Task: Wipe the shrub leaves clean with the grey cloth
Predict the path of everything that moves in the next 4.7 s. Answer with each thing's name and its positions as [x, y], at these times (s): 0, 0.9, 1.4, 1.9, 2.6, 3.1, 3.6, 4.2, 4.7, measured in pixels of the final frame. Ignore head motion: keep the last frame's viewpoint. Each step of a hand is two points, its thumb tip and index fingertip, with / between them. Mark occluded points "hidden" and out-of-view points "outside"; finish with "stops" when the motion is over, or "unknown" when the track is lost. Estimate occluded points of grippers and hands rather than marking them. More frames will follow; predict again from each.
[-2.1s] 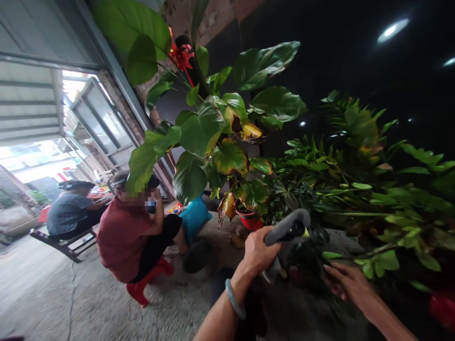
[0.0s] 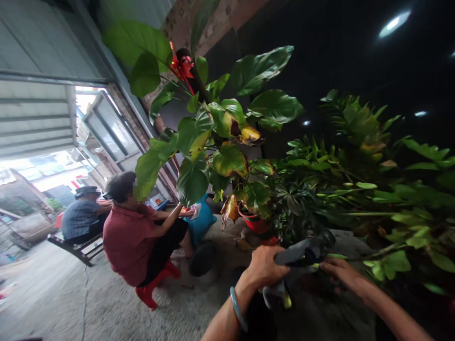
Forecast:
grey cloth: [299, 254] [309, 251] [305, 253] [281, 234] [283, 227] [282, 225] [267, 213] [270, 227] [270, 200]
left hand: [287, 269]/[290, 259] [293, 259]/[299, 250] [284, 258]/[288, 247] [267, 248]/[269, 235] [281, 249]/[277, 235] [279, 247]/[276, 233] [267, 233]/[263, 222] [268, 244]/[267, 233] [268, 225]/[265, 211]

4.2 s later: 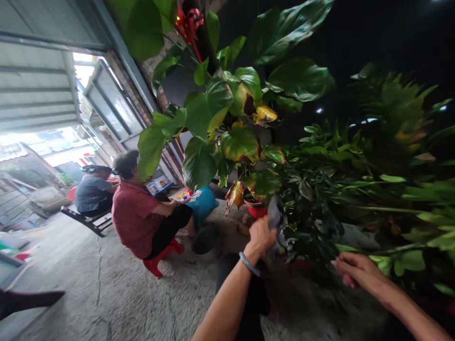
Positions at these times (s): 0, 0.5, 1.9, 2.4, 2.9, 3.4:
grey cloth: [275, 216] [279, 189] [307, 191] [321, 176] [309, 174] [307, 176]
left hand: [272, 232]/[271, 221] [276, 213]/[273, 199] [287, 214]/[292, 199] [302, 203]/[303, 188] [295, 203]/[296, 187] [293, 205]/[294, 189]
right hand: [327, 261]/[342, 272] [330, 263]/[342, 271] [331, 237]/[337, 243] [338, 243]/[339, 246] stops

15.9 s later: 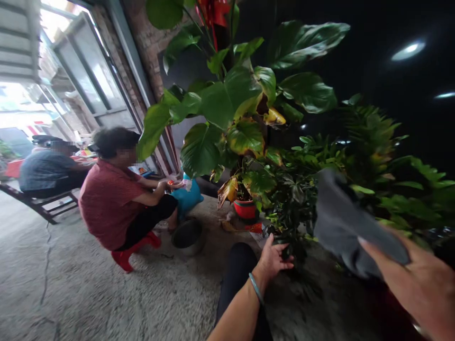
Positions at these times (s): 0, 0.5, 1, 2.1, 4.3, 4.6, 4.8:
grey cloth: [350, 230] [337, 242] [326, 265] hidden [304, 237] [318, 295] [329, 292]
left hand: [270, 234]/[289, 245] [269, 233]/[289, 245] [272, 233]/[290, 244] [269, 234]/[287, 245] [273, 233]/[287, 240] [270, 235]/[285, 246] [279, 253]/[284, 264]
right hand: [357, 239]/[356, 230] [349, 245]/[342, 234] [344, 262]/[333, 249] unknown

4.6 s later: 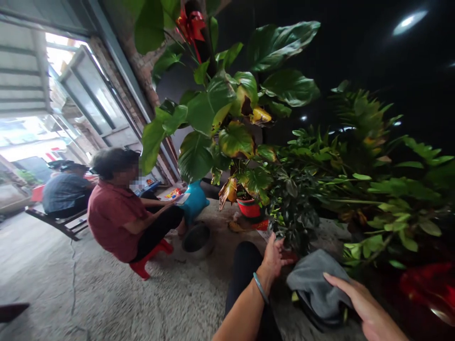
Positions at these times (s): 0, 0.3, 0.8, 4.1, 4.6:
grey cloth: [319, 284] [328, 280] [312, 277] [298, 207] [295, 194]
left hand: [273, 231]/[288, 241] [282, 248]/[288, 258] [306, 287]/[298, 269] [294, 218]/[290, 207] [290, 204]/[288, 195]
right hand: [322, 270]/[324, 276] [344, 271]/[347, 278] [313, 292]/[306, 282] unknown

